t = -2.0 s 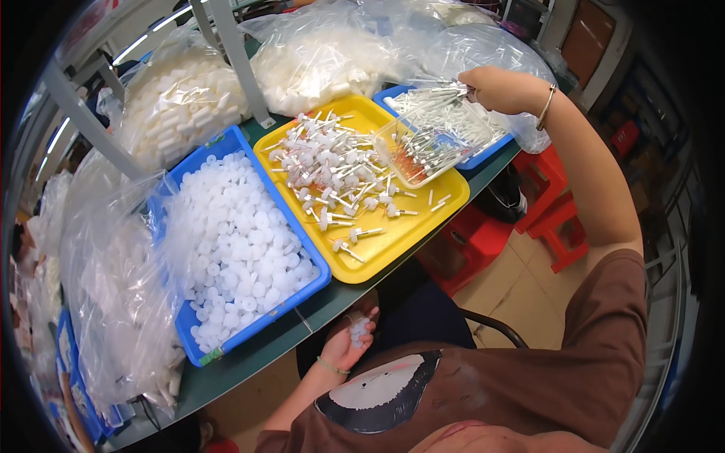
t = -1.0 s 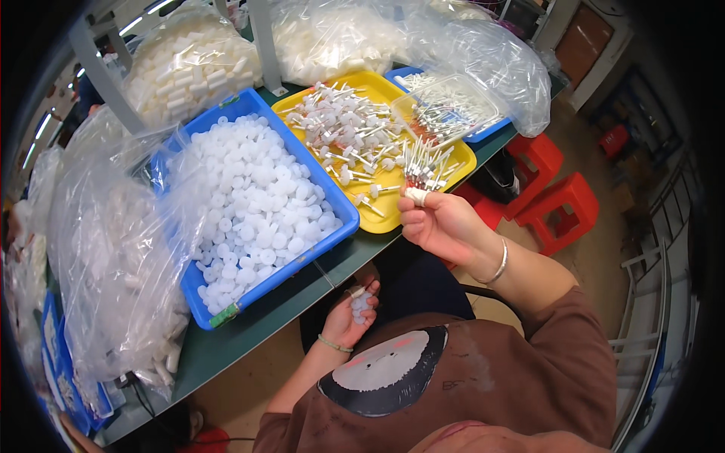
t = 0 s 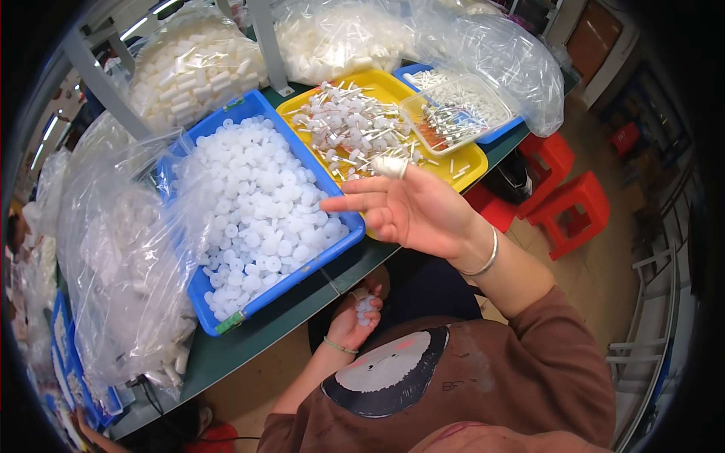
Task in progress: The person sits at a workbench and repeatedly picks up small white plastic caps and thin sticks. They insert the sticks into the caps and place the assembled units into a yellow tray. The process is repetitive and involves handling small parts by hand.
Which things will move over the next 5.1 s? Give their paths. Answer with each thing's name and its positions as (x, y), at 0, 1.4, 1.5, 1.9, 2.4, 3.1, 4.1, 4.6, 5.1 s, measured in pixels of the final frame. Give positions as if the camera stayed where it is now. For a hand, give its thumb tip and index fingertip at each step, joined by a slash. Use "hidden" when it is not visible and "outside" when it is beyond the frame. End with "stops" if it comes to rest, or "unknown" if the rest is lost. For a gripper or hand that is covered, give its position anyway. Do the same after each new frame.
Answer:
clear plastic box of sticks: (452, 117) (451, 86) (455, 89) (462, 92) stops
handful of white plastic caps: (364, 310) (367, 306) (367, 308) (371, 302) (375, 305) (377, 310) (379, 312) (377, 309) (371, 293)
left hand: (358, 289)/(371, 281) (356, 283)/(367, 279) (357, 285)/(369, 283) (365, 275)/(381, 274) (371, 282)/(385, 273) (377, 288)/(389, 273) (381, 289)/(388, 270) (377, 286)/(380, 269) (378, 289)/(377, 270)
right hand: (383, 166)/(341, 190) (503, 91)/(506, 78) (492, 111)/(488, 96) (435, 173)/(427, 164) (418, 173)/(414, 165) (421, 169)/(417, 163) (409, 284)/(408, 272) stops

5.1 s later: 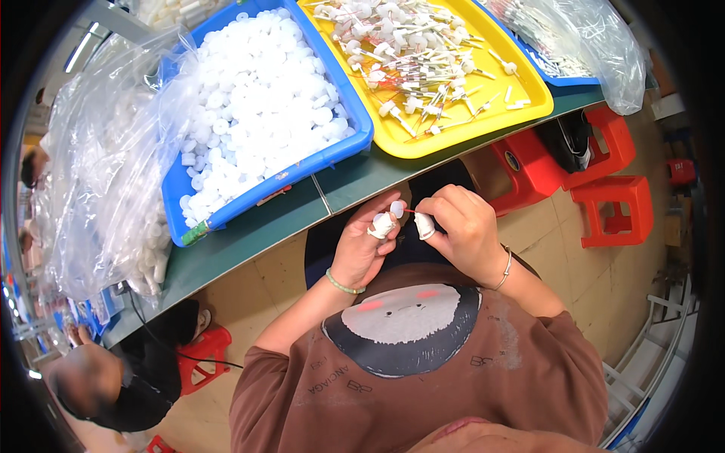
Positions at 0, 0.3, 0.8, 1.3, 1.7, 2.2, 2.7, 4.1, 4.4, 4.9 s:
handful of white plastic caps: (379, 220) (381, 218) (382, 221) (379, 225) (381, 228) hidden hidden (385, 240) (386, 233) (380, 239)
round white plastic cap: (398, 208) (401, 209) (404, 213) (400, 216) (402, 222) (399, 220) (392, 214) outside outside outside
thin white wired stick: (413, 212) (415, 210) (421, 213) (411, 217) (410, 225) (422, 222) (421, 213) (489, 1) outside outside
left hand: (388, 217)/(394, 194) (396, 221)/(398, 194) (400, 223)/(404, 201) (397, 225)/(398, 206) (401, 227)/(403, 213) (398, 223)/(403, 214) (388, 222)/(393, 208) (390, 217)/(399, 204) (389, 211)/(404, 195) (383, 211)/(399, 197)
right hand: (425, 224)/(430, 212) (426, 221)/(430, 210) (417, 226)/(422, 208) (418, 226)/(420, 218) (421, 229)/(422, 215) (517, 92)/(513, 88) (458, 218)/(449, 204) (490, 14)/outside (524, 88)/(505, 73) (469, 98)/(462, 89)

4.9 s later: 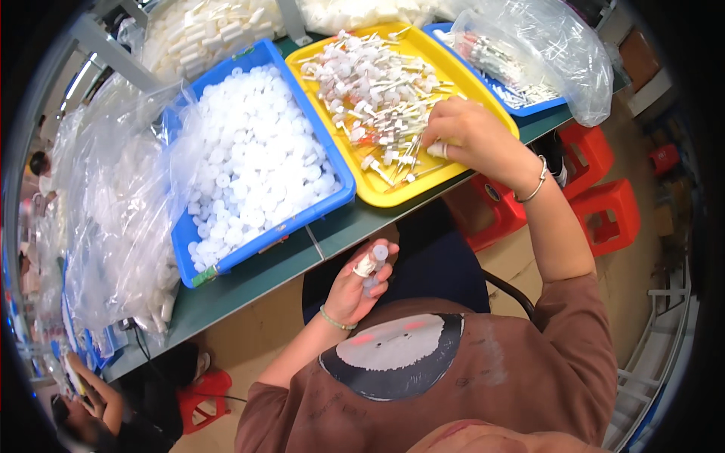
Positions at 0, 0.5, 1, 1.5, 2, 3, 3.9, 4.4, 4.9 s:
round white plastic cap: (381, 251) (393, 253) (393, 255) (393, 254) (392, 252) (383, 258) (379, 255) (386, 256) (393, 260)
thin white wired stick: hidden (420, 256) (425, 252) (415, 256) (402, 253) (404, 257) (401, 250) (398, 256) (408, 258)
left hand: (371, 255)/(385, 240) (378, 261)/(391, 244) (378, 261)/(391, 246) (385, 266)/(391, 247) (384, 263)/(389, 246) (381, 266)/(384, 256) (375, 264)/(376, 251) (382, 265)/(381, 256) (388, 273)/(389, 252)
right hand: (440, 145)/(433, 138) (405, 267)/(403, 252) (408, 262)/(410, 250) (398, 264)/(402, 254) (403, 263)/(401, 251) (502, 124)/(497, 117) (426, 256)/(414, 245) (417, 266)/(404, 256) (419, 257)/(420, 246)

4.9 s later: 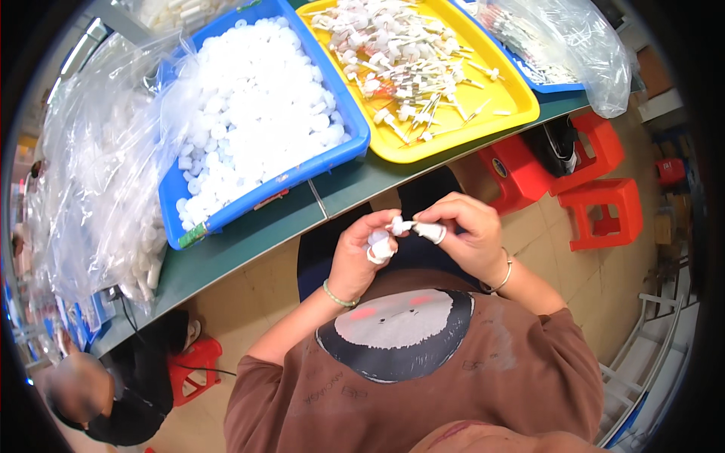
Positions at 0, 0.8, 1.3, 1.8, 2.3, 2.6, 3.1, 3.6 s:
handful of white plastic caps: (377, 237) (359, 213) (376, 239) (390, 243) (376, 223) hidden hidden hidden
round white plastic cap: (397, 225) (454, 33) stops
thin white wired stick: (412, 225) (448, 27) stops
round white plastic cap: hidden (393, 179) (399, 212) (410, 207) (421, 173) (384, 113) (393, 133) (229, 139)
thin white wired stick: hidden hidden hidden (438, 215) (453, 174) (410, 123) (385, 103) hidden
left hand: (393, 238)/(396, 216) (382, 171)/(412, 164) (385, 204)/(410, 189) (395, 208)/(408, 189) (399, 172)/(418, 152) (368, 113)/(381, 111) (378, 130)/(391, 129) (211, 152)/(222, 126)
right hand: (430, 223)/(432, 210) (495, 114)/(492, 104) (488, 109)/(481, 105) (446, 223)/(450, 210) (459, 182)/(465, 172) (418, 133)/(427, 122) (395, 111)/(403, 97) (382, 93)/(385, 81)

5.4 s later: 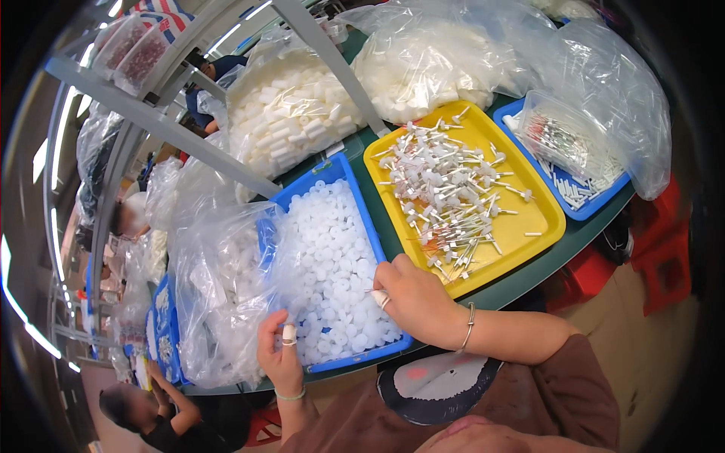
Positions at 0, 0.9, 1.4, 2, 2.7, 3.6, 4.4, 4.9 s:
handful of white plastic caps: hidden hidden (434, 339) (446, 330) hidden hidden (443, 315) hidden
round white plastic cap: hidden (392, 315) (457, 303) (461, 297) (479, 294) (478, 301) (470, 307) (455, 306)
thin white wired stick: hidden hidden hidden (472, 307) (487, 303) hidden (476, 309) (478, 308)
left hand: (290, 328)/(286, 318) (383, 316)/(401, 301) (450, 305)/(466, 289) (448, 299)/(464, 284) (475, 301)/(483, 282) (476, 310)/(478, 298) (466, 315)/(470, 297) (450, 313)/(454, 297)
right hand: (387, 291)/(385, 281) (420, 265)/(415, 256) (483, 293)/(484, 283) (477, 312)/(479, 306) (482, 307)/(488, 298) (481, 312)/(484, 309) (480, 315)/(481, 313) (532, 230)/(533, 221)

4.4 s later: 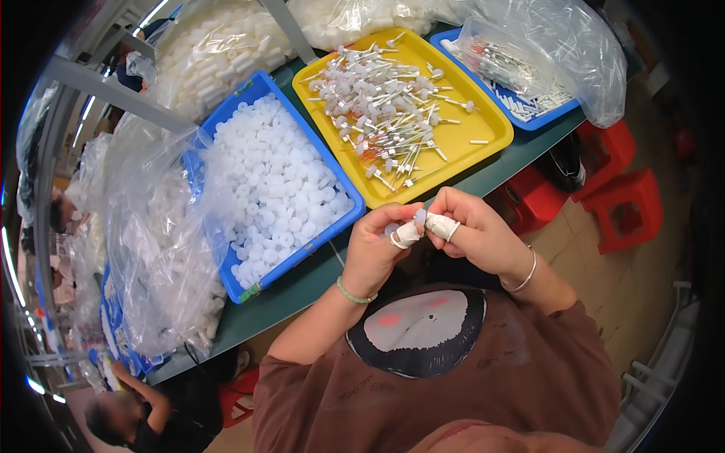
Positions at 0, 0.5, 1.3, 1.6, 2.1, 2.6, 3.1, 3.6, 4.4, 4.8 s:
handful of white plastic caps: (391, 230) hidden hidden hidden hidden hidden (403, 264) (398, 253) (392, 247) (389, 244)
round white plastic cap: (420, 217) (403, 216) (405, 208) (406, 208) (407, 206) (417, 198) hidden hidden hidden hidden
thin white wired stick: (428, 220) (430, 217) (431, 209) (432, 209) (425, 208) (433, 201) hidden hidden hidden hidden
round white plastic cap: hidden hidden hidden hidden hidden hidden hidden (407, 220) (404, 206) (401, 202)
short white tube sleeve: (478, 142) hidden hidden hidden (436, 210) hidden hidden hidden hidden hidden
left hand: (417, 227)/(418, 208) (399, 224)/(401, 207) (404, 213)/(406, 201) (405, 212)/(406, 201) (408, 216)/(405, 194) (412, 222)/(414, 194) (413, 235)/(425, 224) (403, 219)/(420, 207) (398, 216)/(403, 191) (388, 204)/(400, 185)
right hand: (434, 224)/(434, 223) (479, 143)/(478, 134) (456, 214)/(446, 200) (459, 217)/(449, 201) (443, 214)/(444, 189) (447, 199)/(450, 185) (461, 104)/(448, 87) (410, 152)/(396, 141) (435, 216)/(436, 202) (435, 222)/(437, 211)

